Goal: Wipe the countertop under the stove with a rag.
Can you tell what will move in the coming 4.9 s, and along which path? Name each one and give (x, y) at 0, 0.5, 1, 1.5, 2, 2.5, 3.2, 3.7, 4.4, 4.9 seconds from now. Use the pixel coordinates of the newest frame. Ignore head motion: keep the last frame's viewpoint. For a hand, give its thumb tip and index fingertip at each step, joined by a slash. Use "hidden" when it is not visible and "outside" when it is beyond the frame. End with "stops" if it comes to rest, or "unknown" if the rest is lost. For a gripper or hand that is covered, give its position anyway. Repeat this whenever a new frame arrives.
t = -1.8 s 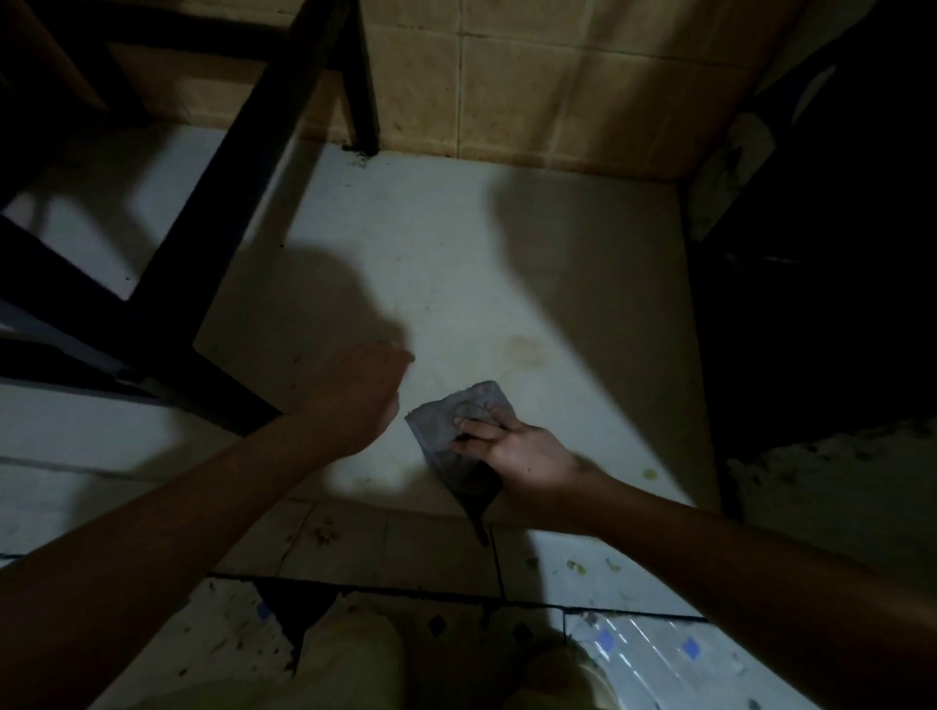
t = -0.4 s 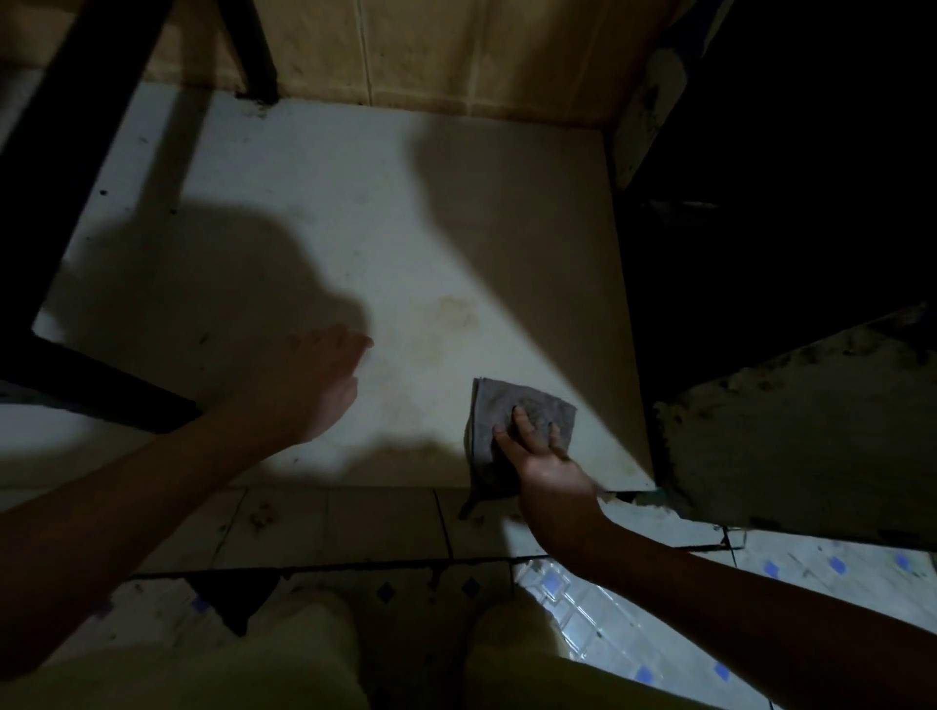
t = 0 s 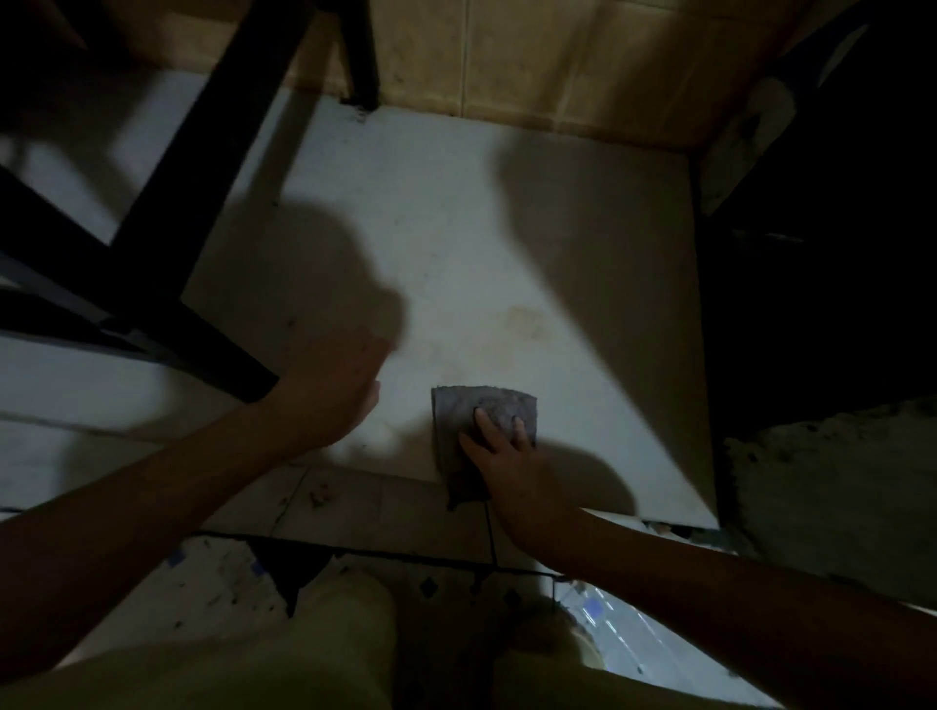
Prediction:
gray cleaning rag: (483, 435) (414, 426) (476, 424) (610, 413) (624, 387) (607, 459) (445, 433) (495, 451) (613, 433) (615, 361)
left hand: (379, 378)/(386, 343) (337, 388)/(352, 354) (376, 368)/(381, 347) (418, 366)/(424, 333) (403, 354)/(407, 325) (449, 355)/(464, 321) (366, 356)/(368, 319) (388, 378)/(402, 343) (420, 344)/(430, 306) (430, 294)/(418, 275)
right hand: (488, 476)/(460, 423) (403, 492)/(375, 432) (481, 465)/(452, 420) (616, 440)/(587, 390) (637, 421)/(601, 364) (622, 497)/(576, 441) (436, 483)/(414, 429) (518, 500)/(473, 453) (617, 463)/(599, 407) (620, 386)/(599, 336)

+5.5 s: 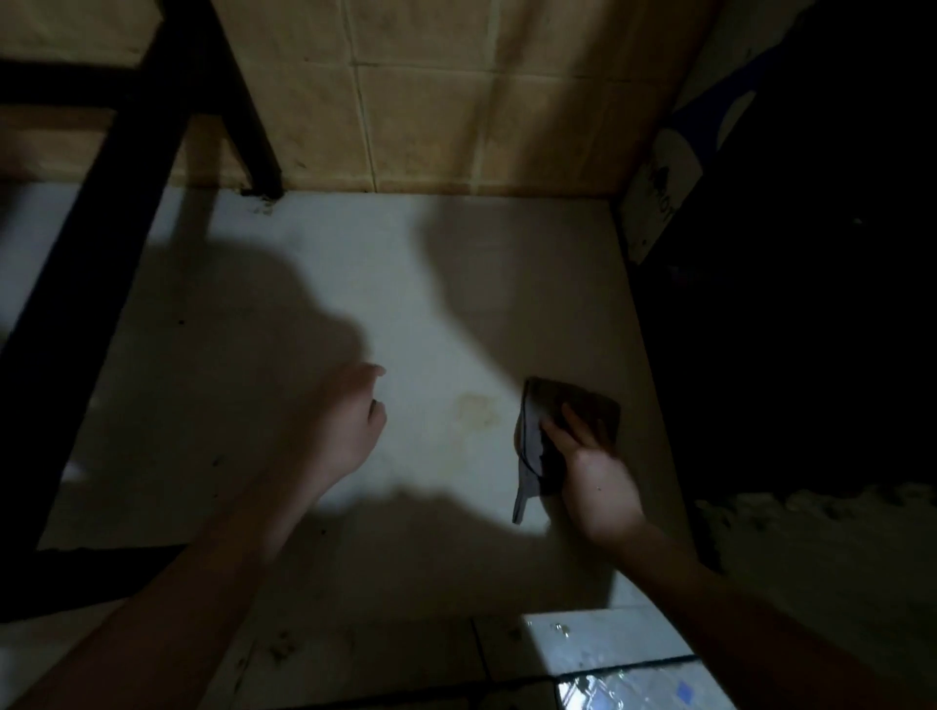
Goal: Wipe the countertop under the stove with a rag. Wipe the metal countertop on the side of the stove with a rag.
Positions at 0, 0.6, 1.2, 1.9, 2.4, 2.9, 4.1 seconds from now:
gray cleaning rag: (565, 432) (450, 456) (312, 566) outside hidden hidden hidden
left hand: (372, 408)/(377, 376) (290, 521)/(287, 496) outside outside unknown
right hand: (569, 466)/(541, 410) (445, 481)/(425, 442) (343, 552)/(311, 550) outside unknown

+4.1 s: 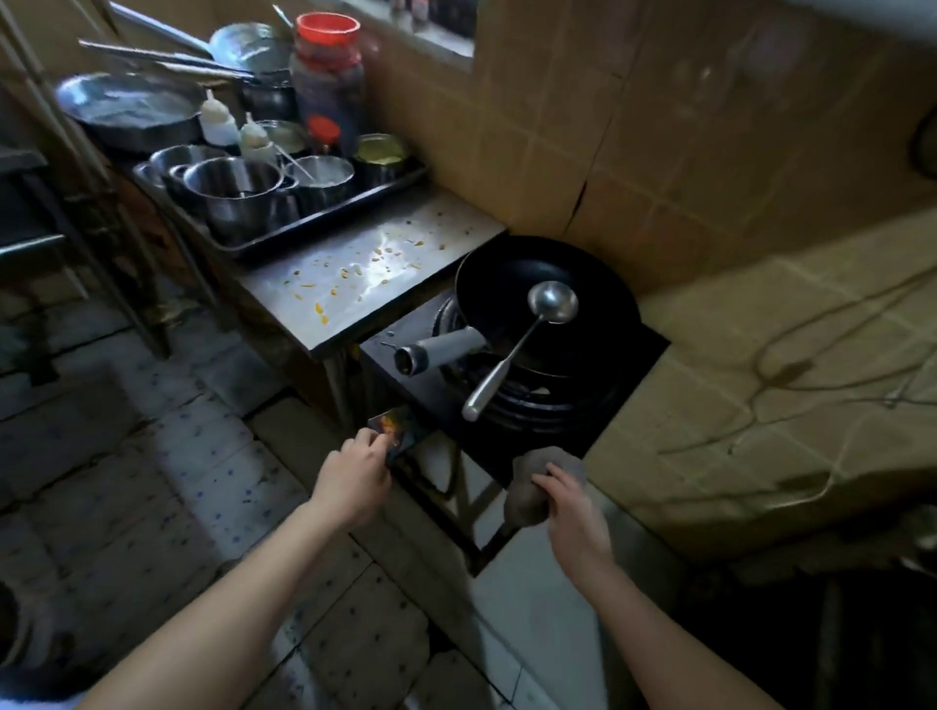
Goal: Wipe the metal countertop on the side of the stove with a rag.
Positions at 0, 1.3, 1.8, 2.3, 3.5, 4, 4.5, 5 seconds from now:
gray cleaning rag: (542, 485) (533, 461) (508, 451) (461, 427) (391, 337) (394, 346) (388, 338) (344, 318)
left hand: (386, 466)/(389, 437) (422, 481)/(428, 455) (401, 478)/(409, 455) (325, 394)/(341, 374) (284, 326)/(300, 318) (278, 328)/(311, 315) (275, 330)/(309, 314) (244, 317)/(276, 298)
right hand: (547, 498)/(533, 474) (540, 472)/(522, 459) (508, 463)/(491, 454) (463, 437)/(459, 424) (390, 347)/(391, 332) (386, 361)/(391, 346) (385, 347)/(385, 337) (344, 328)/(344, 315)

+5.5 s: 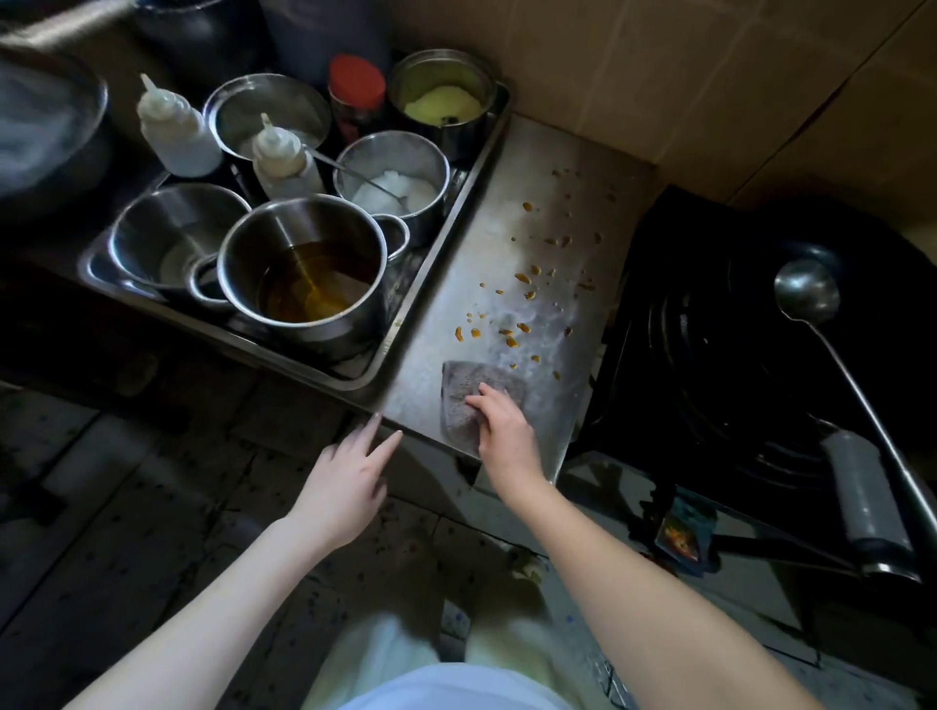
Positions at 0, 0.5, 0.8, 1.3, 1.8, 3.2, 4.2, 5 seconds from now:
gray cleaning rag: (480, 401) (522, 385) (520, 355) (525, 337) (427, 374) (502, 278) (581, 232) (518, 215)
left hand: (386, 472)/(400, 420) (390, 462)/(407, 412) (398, 454)/(416, 409) (391, 449)/(407, 407) (372, 459)/(377, 414) (431, 405)/(439, 361) (488, 322)/(495, 287) (486, 296)/(486, 261)
right hand: (483, 419)/(467, 398) (531, 405)/(513, 387) (518, 385)/(505, 361) (512, 359)/(508, 347) (407, 393)/(408, 373) (506, 295)/(492, 278) (581, 243)/(568, 240) (525, 228)/(511, 221)

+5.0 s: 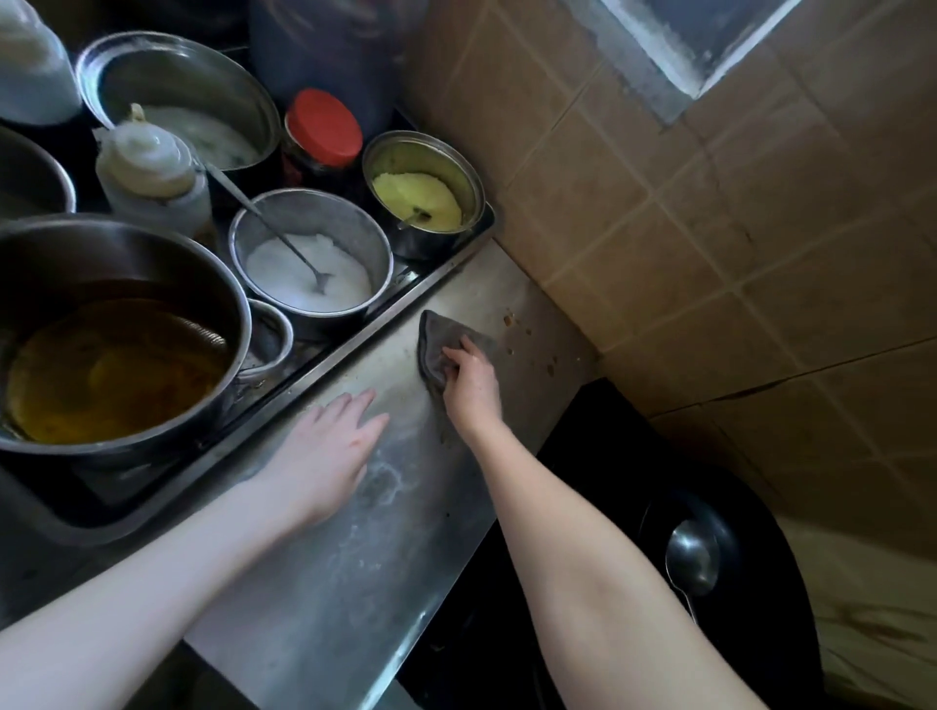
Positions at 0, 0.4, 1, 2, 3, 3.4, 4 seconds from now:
gray cleaning rag: (452, 351) (523, 374) (509, 324) (504, 289) (383, 384) (335, 442) (246, 536)
left hand: (369, 447)/(389, 400) (391, 436)/(407, 390) (396, 417)/(416, 372) (421, 373)/(431, 343) (305, 483)/(328, 431) (215, 598)/(245, 533) (126, 634)/(167, 556)
right hand: (453, 370)/(442, 352) (517, 390)/(514, 376) (505, 339)/(503, 327) (503, 294)/(507, 283) (384, 402)/(372, 387) (340, 459)/(326, 443) (253, 558)/(236, 530)

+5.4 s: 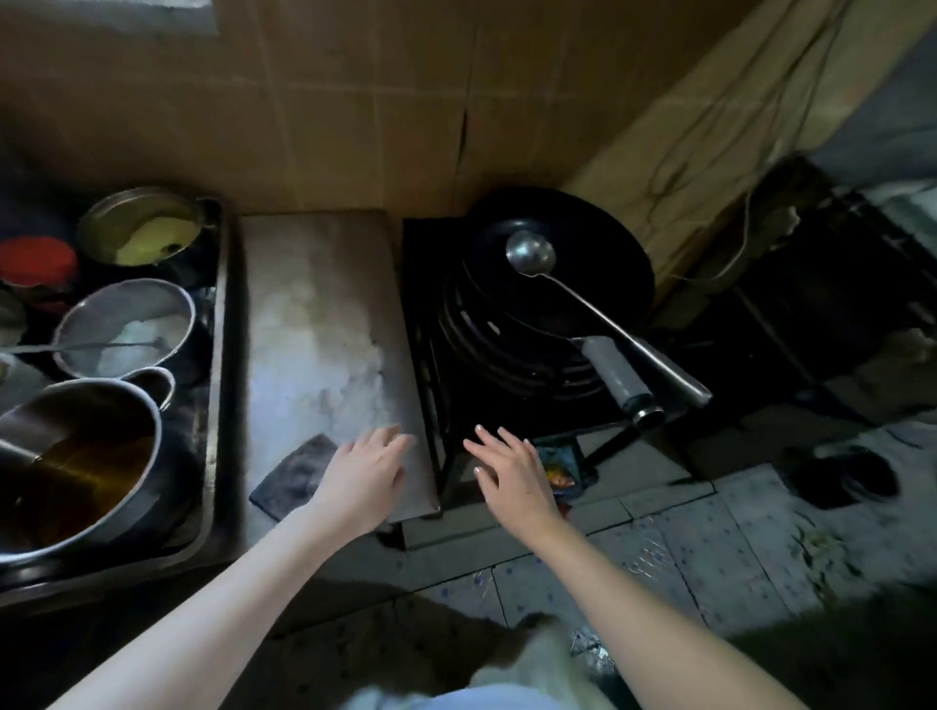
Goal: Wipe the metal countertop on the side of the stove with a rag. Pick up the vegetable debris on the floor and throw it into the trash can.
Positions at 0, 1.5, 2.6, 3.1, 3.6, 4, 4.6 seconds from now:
left hand: (400, 462)/(415, 428) (921, 532)/outside outside outside outside outside (909, 511)/(918, 512)
right hand: (477, 465)/(464, 435) outside outside outside outside outside outside

